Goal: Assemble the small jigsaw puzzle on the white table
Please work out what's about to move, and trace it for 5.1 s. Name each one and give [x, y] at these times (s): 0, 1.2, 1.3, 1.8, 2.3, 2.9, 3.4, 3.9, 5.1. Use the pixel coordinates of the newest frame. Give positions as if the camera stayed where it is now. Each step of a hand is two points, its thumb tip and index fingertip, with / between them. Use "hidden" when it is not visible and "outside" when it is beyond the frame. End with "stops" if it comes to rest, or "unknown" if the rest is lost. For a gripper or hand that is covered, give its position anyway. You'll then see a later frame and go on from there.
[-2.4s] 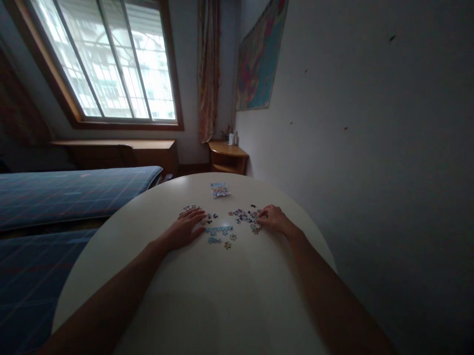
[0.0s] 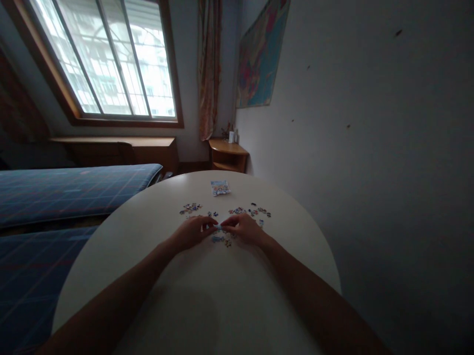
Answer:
small blue puzzle piece: [220, 227] [216, 236] [216, 235] [217, 237] [217, 236] [222, 239] stops
left hand: [216, 228]/[218, 227] [206, 235]/[211, 240] [206, 235]/[210, 240] [207, 235]/[210, 239] [210, 235]/[211, 237] [206, 240]/[208, 239] [209, 240]/[210, 243] [209, 240]/[213, 239] [205, 230]/[208, 219]
right hand: [222, 229]/[221, 227] [220, 239]/[216, 239] [221, 240]/[217, 239] [220, 240]/[217, 239] [221, 236]/[218, 235] [228, 246]/[227, 243] [231, 245]/[229, 242] [230, 238]/[226, 237] [238, 229]/[236, 228]

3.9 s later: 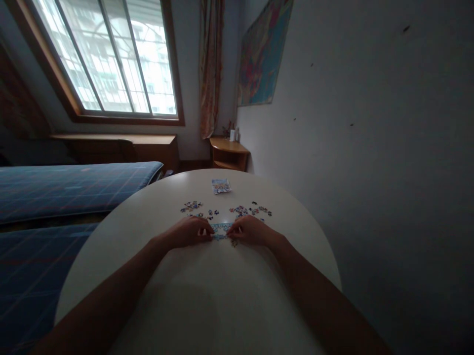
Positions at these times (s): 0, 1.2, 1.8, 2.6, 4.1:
small blue puzzle piece: hidden hidden [242, 218] [245, 218] [220, 215]
left hand: [210, 238]/[213, 237] [206, 228]/[209, 217] [198, 218]/[199, 217] [196, 214]/[199, 210] [220, 222]/[219, 219]
right hand: [230, 236]/[227, 236] [239, 228]/[236, 226] [243, 223]/[241, 220] [246, 222]/[244, 219] [223, 217]/[219, 214]

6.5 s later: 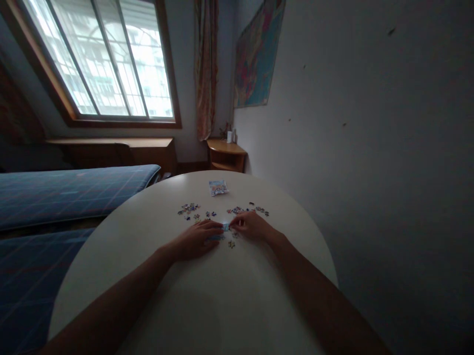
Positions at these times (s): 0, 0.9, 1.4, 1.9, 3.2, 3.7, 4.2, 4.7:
small blue puzzle piece: hidden hidden [244, 216] [241, 216] [224, 215] [218, 216] [219, 220] [219, 223]
left hand: [217, 242]/[226, 234] [213, 234]/[218, 229] [207, 229]/[211, 227] [207, 229]/[211, 228] [219, 217]/[221, 219] [219, 220]/[220, 219] [216, 223]/[218, 222] [213, 224]/[216, 224]
right hand: [234, 226]/[230, 226] [243, 223]/[240, 221] [247, 217]/[246, 212] [242, 217]/[242, 214] [227, 214]/[228, 215] [221, 220]/[218, 215] [222, 224]/[219, 219] [222, 226]/[219, 222]

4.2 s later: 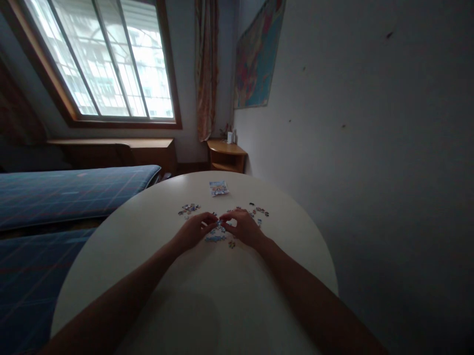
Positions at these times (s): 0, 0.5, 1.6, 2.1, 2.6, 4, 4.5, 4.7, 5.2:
left hand: [216, 224]/[218, 223] [213, 225]/[216, 224] [213, 229]/[214, 230] [212, 230]/[213, 231] [210, 228]/[211, 226] [193, 219]/[196, 218] [193, 218]/[195, 217] [191, 218]/[194, 217] [182, 212]/[182, 212]
right hand: [222, 225]/[219, 220] [222, 226]/[219, 222] [226, 227]/[221, 226] [226, 229]/[221, 230] [224, 232]/[219, 231] [247, 219]/[246, 216] stops

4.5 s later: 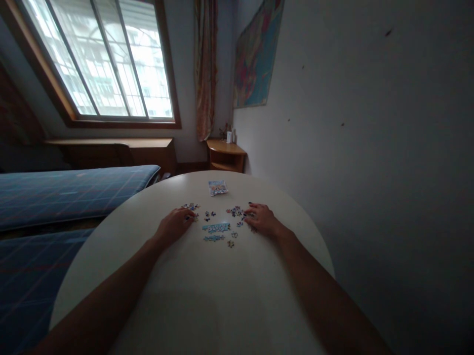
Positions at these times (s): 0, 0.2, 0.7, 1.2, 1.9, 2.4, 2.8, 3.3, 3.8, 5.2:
small multicolored puzzle piece: hidden hidden [182, 209] [181, 210] hidden hidden hidden [174, 209] [180, 209] [204, 230]
left hand: [192, 218]/[195, 217] [190, 217]/[193, 216] [181, 212]/[181, 211] [179, 212]/[179, 212] [185, 215]/[187, 209] [189, 214]/[192, 209] [184, 213]/[187, 203] [170, 211]/[175, 208] [181, 213]/[180, 209] [204, 231]/[204, 233]
right hand: [246, 219]/[245, 212] [247, 218]/[246, 212] [248, 218]/[246, 215] [248, 218]/[247, 215] [248, 218]/[246, 215] [248, 218]/[246, 215] [248, 219]/[246, 215] [248, 219]/[246, 215] [248, 219]/[246, 215] [216, 240]/[211, 235]

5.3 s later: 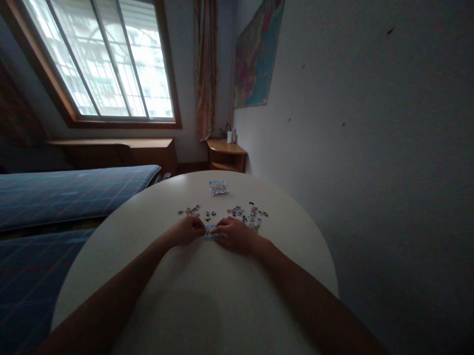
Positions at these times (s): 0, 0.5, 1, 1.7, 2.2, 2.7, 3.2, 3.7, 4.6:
left hand: [205, 231]/[204, 234] [205, 232]/[204, 236] [200, 233]/[199, 237] [203, 233]/[202, 236] [203, 229]/[203, 232] [198, 224]/[199, 225] [201, 229]/[199, 229] [202, 231]/[202, 232] [202, 233]/[203, 233]

